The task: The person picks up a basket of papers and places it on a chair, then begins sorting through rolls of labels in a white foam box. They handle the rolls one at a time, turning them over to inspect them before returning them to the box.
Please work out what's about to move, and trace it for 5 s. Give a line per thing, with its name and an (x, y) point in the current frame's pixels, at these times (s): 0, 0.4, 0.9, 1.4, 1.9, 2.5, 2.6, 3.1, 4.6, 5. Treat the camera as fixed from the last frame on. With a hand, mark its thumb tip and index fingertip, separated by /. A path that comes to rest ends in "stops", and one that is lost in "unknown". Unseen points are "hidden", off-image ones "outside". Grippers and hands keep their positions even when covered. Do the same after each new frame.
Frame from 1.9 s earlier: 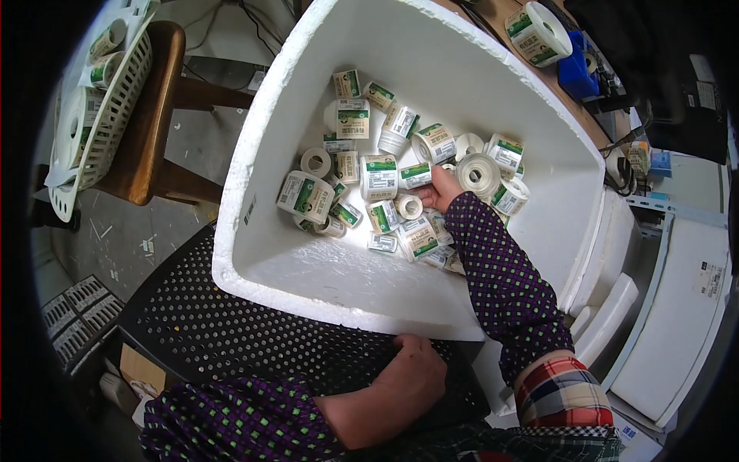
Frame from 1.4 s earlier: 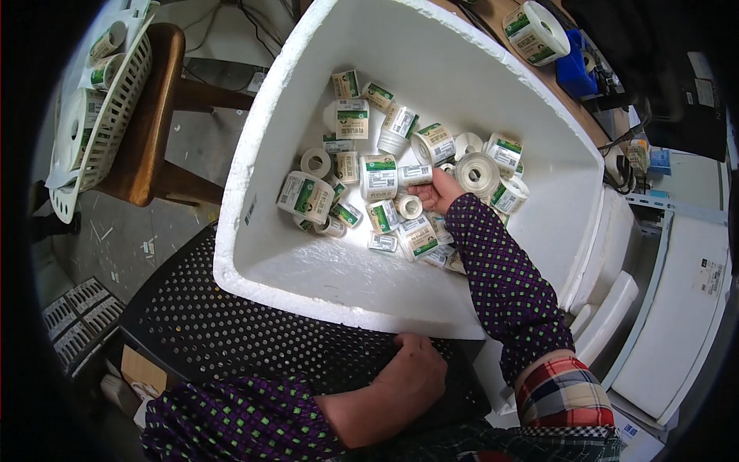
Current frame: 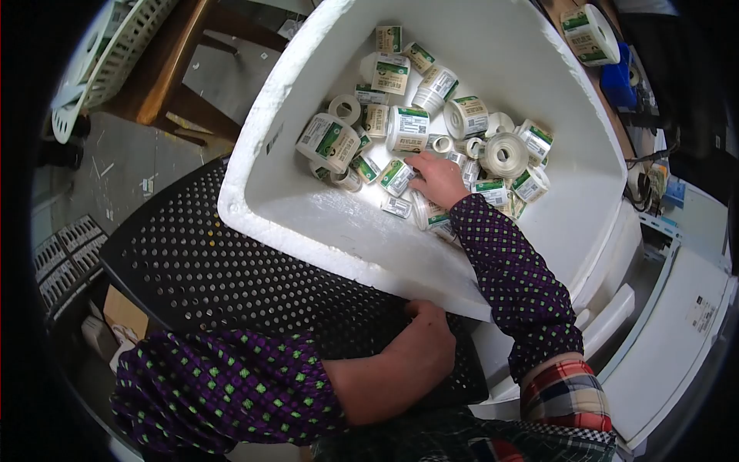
small green-and-beige label roll: (431, 173) (431, 173) (431, 173) (431, 173) (372, 155) (392, 180) (396, 179) (398, 177) hidden hidden
slim green-and-white label roll: (365, 169) (365, 169) (365, 169) (365, 169) (365, 169) (365, 169) (365, 169) (365, 169) (383, 176) (386, 182)
right hand: (413, 182)/(408, 163) (409, 174)/(412, 170) (407, 170)/(413, 168) (408, 169)/(413, 166) (387, 163)/(385, 142) (397, 166)/(402, 181) (402, 165)/(407, 183) (404, 166)/(408, 185) (387, 172)/(388, 184) (394, 170)/(395, 187)

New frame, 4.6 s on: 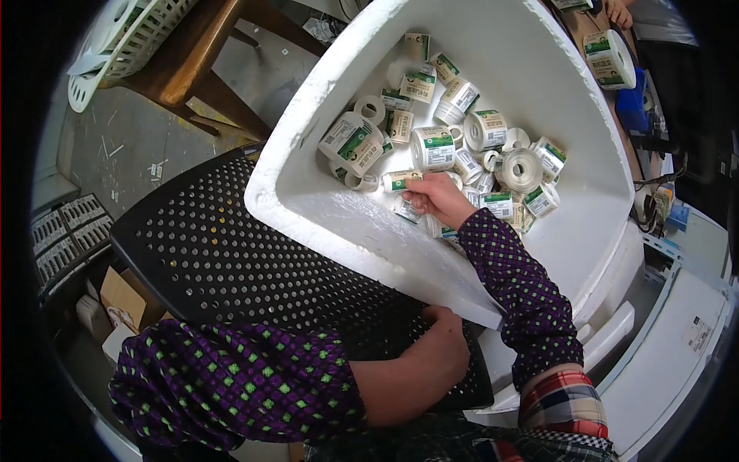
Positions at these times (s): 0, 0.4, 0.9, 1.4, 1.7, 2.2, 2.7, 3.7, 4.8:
slim green-and-white label roll: (402, 181) (404, 188) (408, 193) (416, 187) stops
slim green-and-beige label roll: (445, 68) (445, 68) (445, 68) (445, 68) (445, 68) (445, 68) (445, 68) (444, 68) (458, 112)
left hand: (433, 364)/(426, 350) (436, 361)/(431, 345) (438, 360)/(434, 340) stops
right hand: (407, 178)/(406, 190) (414, 176)/(413, 194) (416, 176)/(417, 195) (455, 177)/(467, 173) (463, 118)/(481, 85) (457, 122)/(478, 81) (514, 135)/(517, 120) (448, 84)/(453, 70) (479, 113)/(470, 116)

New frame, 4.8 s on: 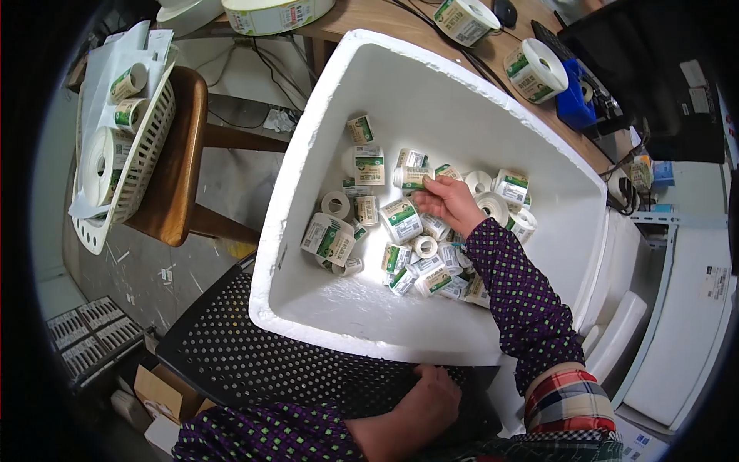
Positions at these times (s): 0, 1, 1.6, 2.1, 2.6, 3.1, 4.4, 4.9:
slim green-and-beige label roll: (413, 179) (409, 193) hidden hidden hidden hidden hidden hidden
large green-and-beige label roll: (366, 165) (366, 165) (366, 165) (369, 160) (417, 209) (430, 239) hidden hidden
small green-and-beige label roll: (361, 129) (361, 129) (361, 129) (361, 129) (361, 129) (361, 129) (375, 141) (388, 172)
right hand: (427, 180)/(421, 184) (423, 189)/(416, 196) (397, 173)/(420, 156) (359, 170)/(389, 153) (417, 235)/(417, 191) (432, 260)/(420, 220) (375, 148)/(379, 128) (387, 156)/(389, 159)

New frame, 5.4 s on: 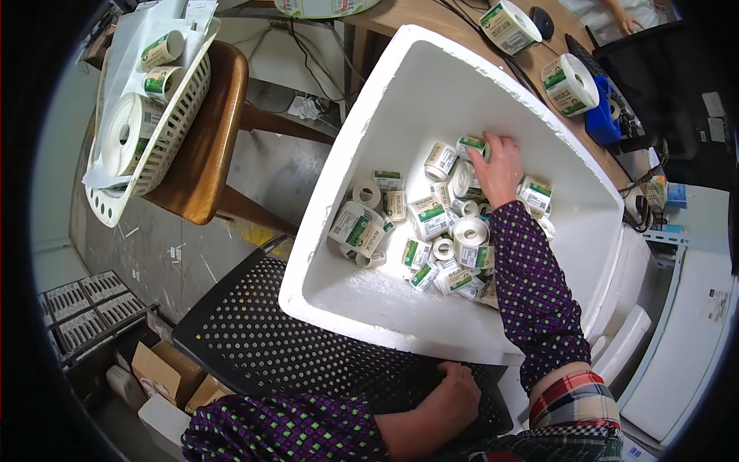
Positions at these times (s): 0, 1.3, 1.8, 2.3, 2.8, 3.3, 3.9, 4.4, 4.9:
slim green-and-white label roll: (387, 180) (409, 175) (419, 169) (465, 175) (272, 149) (285, 160) (298, 177) (307, 179) (315, 184)
small green-and-beige label roll: (395, 206) (395, 206) (395, 206) (395, 206) (395, 206) (398, 192) (436, 186) (446, 187) (465, 185)
left hand: (462, 402)/(460, 384) (462, 399)/(460, 383) (458, 393)/(456, 380) (423, 183)/(410, 173) (219, 104)/(242, 93) (220, 104)/(247, 91) (248, 115)/(272, 104) (258, 113)/(280, 99) (268, 118)/(288, 107)
right hand: (470, 150)/(478, 141) (415, 159)/(417, 166) (432, 159)/(430, 158) (489, 173)/(485, 162) (422, 204)/(424, 181) (401, 204)/(396, 174) (445, 192)/(425, 165) (452, 189)/(435, 167) (470, 185)/(453, 165)

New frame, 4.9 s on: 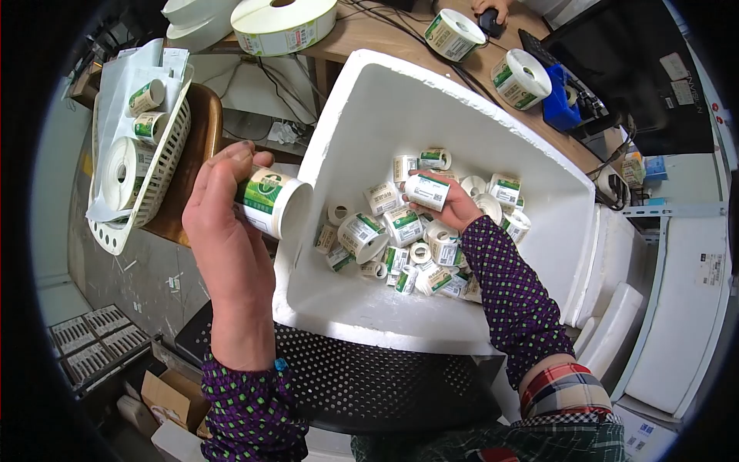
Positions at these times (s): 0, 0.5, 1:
slim green-and-white label roll: (274, 203) (294, 219) (352, 253)
left hand: (232, 158)/(248, 146) (269, 168)/(283, 158) (362, 220)/(363, 194)
right hand: (431, 189)/(414, 173) (426, 188)/(405, 173) (423, 182)/(394, 167)

